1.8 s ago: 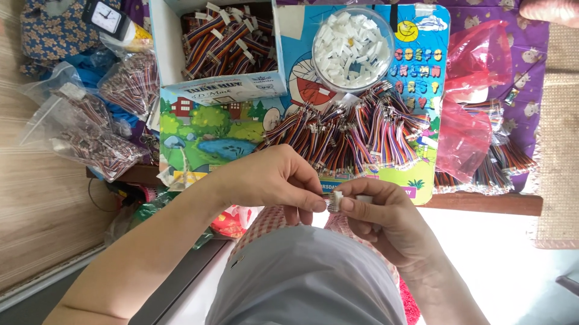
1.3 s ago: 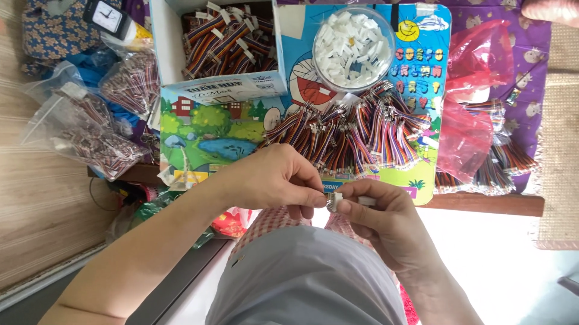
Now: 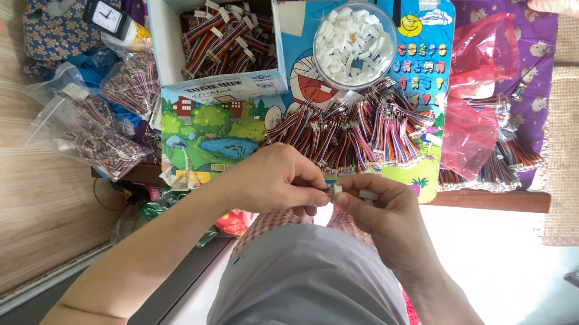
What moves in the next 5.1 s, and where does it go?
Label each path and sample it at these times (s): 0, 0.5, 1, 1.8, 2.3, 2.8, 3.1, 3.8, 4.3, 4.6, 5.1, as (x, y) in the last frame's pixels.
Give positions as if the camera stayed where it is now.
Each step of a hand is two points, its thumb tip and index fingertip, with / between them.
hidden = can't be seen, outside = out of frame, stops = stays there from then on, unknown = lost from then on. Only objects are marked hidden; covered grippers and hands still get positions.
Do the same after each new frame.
multicolored ribbon cable: (327, 192) (324, 184) (323, 190) (326, 185) (323, 187) (327, 179) (318, 182) (319, 179) (324, 181) (330, 179) (331, 179)
white plastic connector: (337, 192) (333, 185) (334, 186) (336, 187) (331, 189) (336, 181) (332, 184) (334, 180) (340, 177) stops
left hand: (327, 203)/(316, 211) (327, 189)/(322, 204) (326, 184)/(319, 199) (326, 195)/(324, 197) (326, 191)/(316, 199) (335, 183)/(328, 195) (320, 187)/(327, 188) (320, 183)/(319, 183) (322, 169)/(325, 167) (323, 165)/(317, 174) (324, 174)/(316, 177)
right hand: (337, 199)/(336, 186) (334, 191)/(332, 180) (334, 191)/(330, 182) (336, 193)/(335, 185) (332, 196)/(330, 188) (334, 190)/(336, 182) (330, 192)/(333, 182) (335, 190)/(337, 181) (340, 182)/(339, 173) stops

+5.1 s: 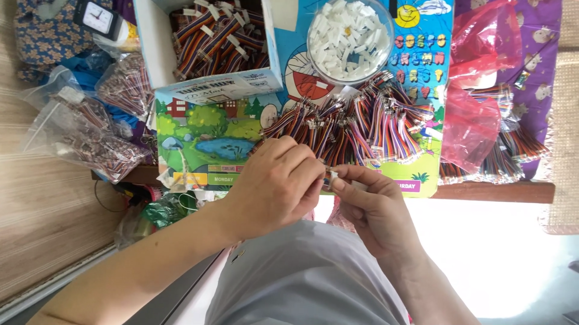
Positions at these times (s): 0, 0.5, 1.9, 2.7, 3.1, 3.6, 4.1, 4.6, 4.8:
multicolored ribbon cable: (326, 180) (323, 182) (315, 182) (314, 181) (238, 30) hidden hidden hidden hidden
white plastic connector: (333, 176) (330, 179) (331, 178) (329, 179) (253, 36) hidden hidden hidden hidden
multicolored ribbon cable: hidden hidden hidden hidden hidden (365, 141) (350, 135) (333, 156) (345, 179)
left hand: (318, 175)/(310, 179) (311, 171)/(305, 181) (320, 169)/(310, 177) (319, 166)/(315, 179) (232, 29)/(234, 31) (333, 164)/(335, 168) (354, 154)/(362, 153) (348, 136)/(360, 141) (359, 177)/(366, 185)
right hand: (335, 184)/(332, 175) (332, 188)/(330, 177) (332, 185)/(331, 176) (325, 186)/(327, 176) (368, 162)/(365, 163) (364, 164)/(363, 163) (349, 163)/(341, 164) (339, 183)/(335, 185) (362, 152)/(347, 157)

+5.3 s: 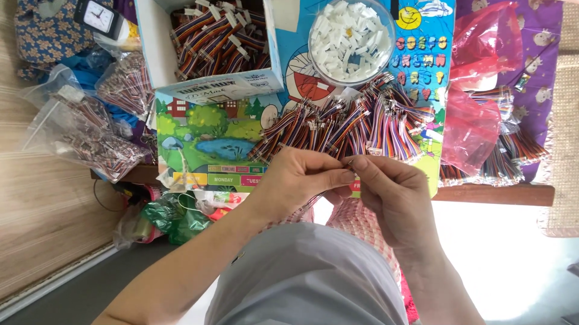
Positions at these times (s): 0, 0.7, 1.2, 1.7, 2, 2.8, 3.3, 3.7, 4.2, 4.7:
multicolored ribbon cable: (340, 173) (333, 183) (335, 189) (336, 193) (334, 199) (334, 200) (333, 192) (325, 184) (318, 184) (324, 181)
white plastic connector: hidden (343, 181) (344, 189) (345, 195) (347, 198) (346, 200) (342, 193) (340, 186) (335, 188) (337, 182)
left hand: (346, 178)/(352, 179) (336, 189)/(343, 190) (337, 199)/(343, 202) (335, 200)/(340, 201) (333, 207)/(334, 209) (329, 209)/(337, 208) (330, 200)/(335, 206) (327, 193)/(326, 206) (325, 191)/(313, 204) (327, 184)/(322, 189)
right hand: (359, 159)/(348, 157) (356, 171)/(333, 167) (350, 183)/(340, 180) (348, 202)/(341, 188) (355, 201)/(346, 189) (354, 206)/(346, 192) (342, 198)/(342, 186) (342, 189)/(343, 180) (335, 194)/(334, 186) (339, 187)/(338, 179)

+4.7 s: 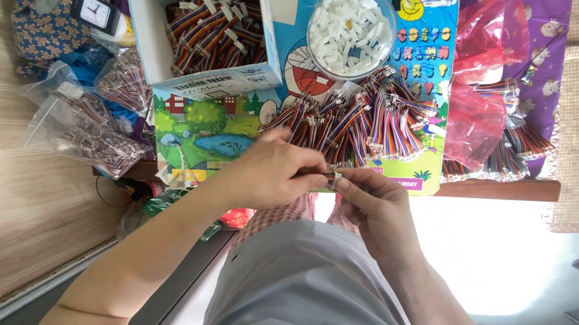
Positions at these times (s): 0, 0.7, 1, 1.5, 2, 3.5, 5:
multicolored ribbon cable: (323, 178) (230, 60) (185, 3) stops
white plastic connector: (337, 179) (254, 52) outside outside outside hidden hidden
multicolored ribbon cable: hidden hidden (337, 136) (335, 138) (323, 158) (338, 208) (313, 214)
left hand: (325, 180)/(321, 186) (232, 17)/outside (345, 146)/(332, 129) (345, 161)/(348, 163) (331, 142)/(344, 144) (341, 219)/(348, 221) (336, 221)/(341, 220)
right hand: (338, 183)/(338, 175) (403, 158)/(395, 155) (371, 169)/(362, 166) (335, 170)/(328, 172) (337, 191)/(326, 191) (347, 206)/(342, 188) (355, 214)/(347, 199)

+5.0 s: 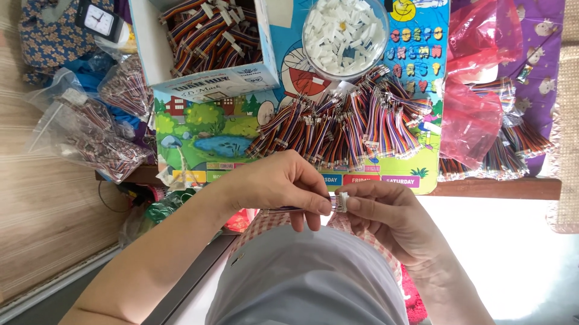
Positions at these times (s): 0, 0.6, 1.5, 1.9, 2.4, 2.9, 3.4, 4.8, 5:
multicolored ribbon cable: (308, 207) (330, 194) (321, 193) (317, 193) (331, 186) (323, 182) (324, 182) hidden hidden
white plastic connector: (343, 202) (340, 193) (337, 189) (339, 189) (342, 181) (338, 184) (333, 184) hidden hidden
left hand: (329, 212)/(334, 211) (328, 203)/(333, 205) (329, 177)/(314, 198) (335, 168)/(319, 188) (334, 172)/(318, 185) (329, 188)/(320, 204) (329, 189)/(309, 198) (365, 150)/(381, 128) (373, 137)/(371, 132)
right hand: (349, 207)/(342, 193) (338, 200)/(340, 188) (339, 196)/(336, 183) (341, 197)/(338, 188) (342, 189)/(341, 182) (336, 192)/(339, 184) (334, 191)/(334, 186) (421, 180)/(406, 175) (418, 157)/(405, 154)

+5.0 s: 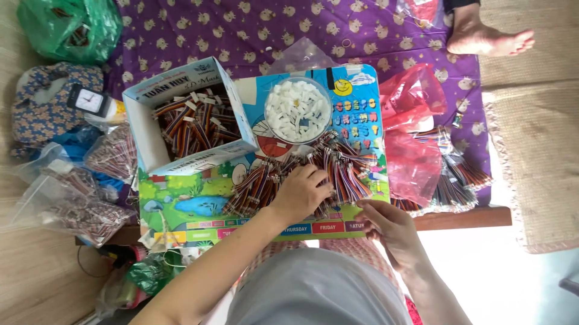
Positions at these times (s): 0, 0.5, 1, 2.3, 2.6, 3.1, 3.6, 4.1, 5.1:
multicolored ribbon cable: hidden (325, 175) (341, 177) (338, 192) (338, 197) (342, 219) (342, 216) (338, 226) (336, 224)
white plastic connector: hidden hidden hidden (363, 199) (354, 194) (349, 210) (349, 214) (349, 224) (348, 222)
left hand: (329, 192)/(327, 187) (328, 199)/(331, 196) (350, 203)/(357, 201) (344, 195)/(352, 197) (343, 204)/(348, 213) (344, 227)/(349, 231) (343, 225)/(351, 225) (340, 229)/(331, 241) (337, 224)/(330, 236)
right hand: (364, 208)/(355, 205) (334, 191)/(330, 198) (342, 204)/(336, 211) (364, 191)/(348, 161) (359, 203)/(349, 169) (350, 211)/(339, 204) (355, 219)/(354, 213) (354, 226)/(340, 217) (354, 227)/(341, 216)

